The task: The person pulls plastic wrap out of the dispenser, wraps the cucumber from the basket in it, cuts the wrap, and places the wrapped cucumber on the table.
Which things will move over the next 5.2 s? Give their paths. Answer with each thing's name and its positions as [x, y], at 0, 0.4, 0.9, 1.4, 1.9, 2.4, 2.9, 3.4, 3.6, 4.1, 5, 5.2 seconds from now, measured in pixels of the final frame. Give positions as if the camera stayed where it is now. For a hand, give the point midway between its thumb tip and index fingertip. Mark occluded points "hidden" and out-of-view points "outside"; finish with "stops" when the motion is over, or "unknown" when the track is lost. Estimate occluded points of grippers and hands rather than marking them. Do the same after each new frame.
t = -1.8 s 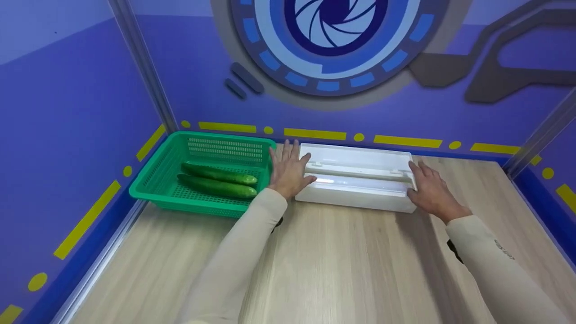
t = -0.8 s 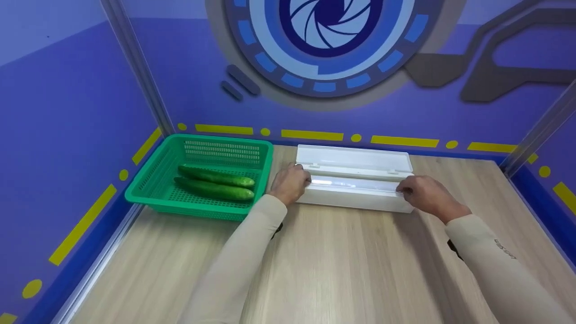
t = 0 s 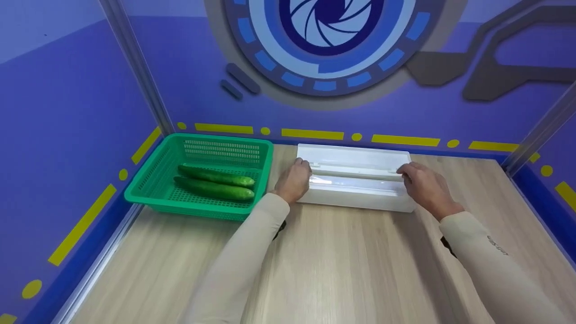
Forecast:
clear plastic wrap: [355, 181] [356, 182] [355, 181] [358, 178] [357, 174] [357, 170] [359, 165] [361, 162] [362, 160] [362, 164] [369, 172] [372, 182]
left hand: [312, 176] [314, 177] [315, 178] [316, 173] [315, 167] [316, 158] [317, 149] [318, 140] [317, 137] [317, 142] [322, 153] [323, 165]
right hand: [403, 180] [403, 183] [402, 181] [404, 176] [410, 171] [415, 165] [422, 157] [427, 149] [429, 147] [436, 155] [447, 187] [447, 201]

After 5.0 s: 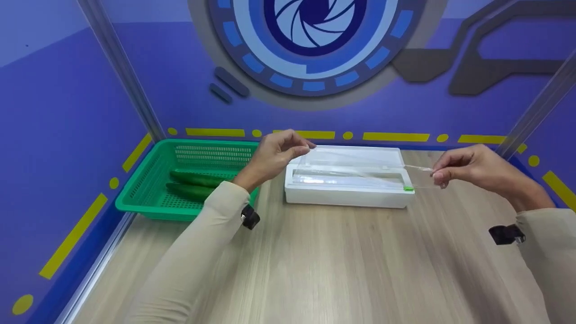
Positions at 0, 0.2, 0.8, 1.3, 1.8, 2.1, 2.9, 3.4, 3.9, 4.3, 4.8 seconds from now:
clear plastic wrap: [358, 170] [362, 180] [362, 202] [358, 216] [354, 224] [353, 225] [352, 226] [351, 231] stops
left hand: [311, 154] [313, 165] [314, 204] [316, 239] [310, 255] [308, 257] [307, 259] [306, 266] [315, 253] [314, 258] [313, 263]
right hand: [436, 182] [436, 196] [429, 230] [420, 251] [413, 263] [412, 267] [416, 277] [412, 279] [406, 271] stops

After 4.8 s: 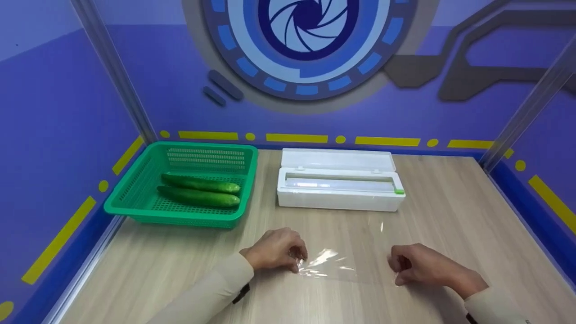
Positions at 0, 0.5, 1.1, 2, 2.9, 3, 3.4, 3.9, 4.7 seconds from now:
left hand: [306, 267] [305, 264] [306, 266] [299, 248] [254, 188] [249, 186] [234, 182] [219, 187] [205, 201]
right hand: [397, 277] [391, 263] stops

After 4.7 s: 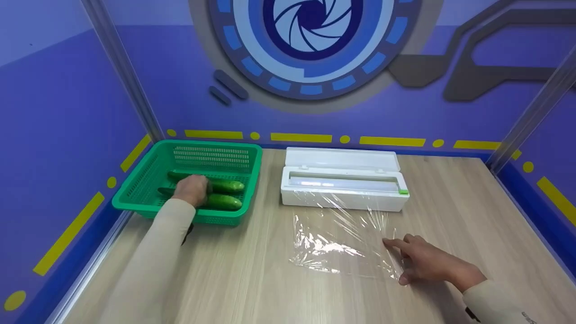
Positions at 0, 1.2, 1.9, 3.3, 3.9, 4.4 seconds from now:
green cucumber: [201, 200] [203, 194] [207, 175] [271, 179] [301, 201] [318, 213]
left hand: [210, 198] [213, 198] [223, 174] [289, 182] [319, 206] [333, 217]

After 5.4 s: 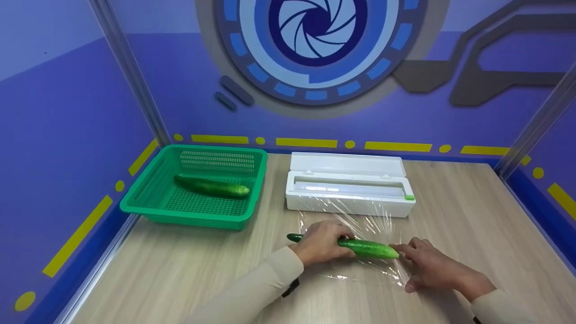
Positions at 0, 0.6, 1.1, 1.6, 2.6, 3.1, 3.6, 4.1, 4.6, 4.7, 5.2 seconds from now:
green cucumber: [345, 245] [353, 250] stops
left hand: [356, 250] [365, 255] stops
right hand: [400, 271] [399, 271] [399, 270] [399, 271] [411, 289] [415, 279] [410, 274] [418, 271] [418, 253] [416, 251] [404, 252]

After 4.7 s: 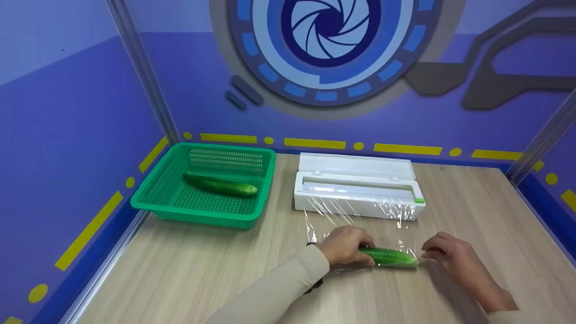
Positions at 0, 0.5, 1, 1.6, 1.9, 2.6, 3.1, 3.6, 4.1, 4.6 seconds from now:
left hand: [376, 260] [377, 259] [377, 259] [377, 259] [377, 260] [381, 255] [345, 278] [319, 268] stops
right hand: [426, 254] [413, 255] [412, 257] [404, 265] stops

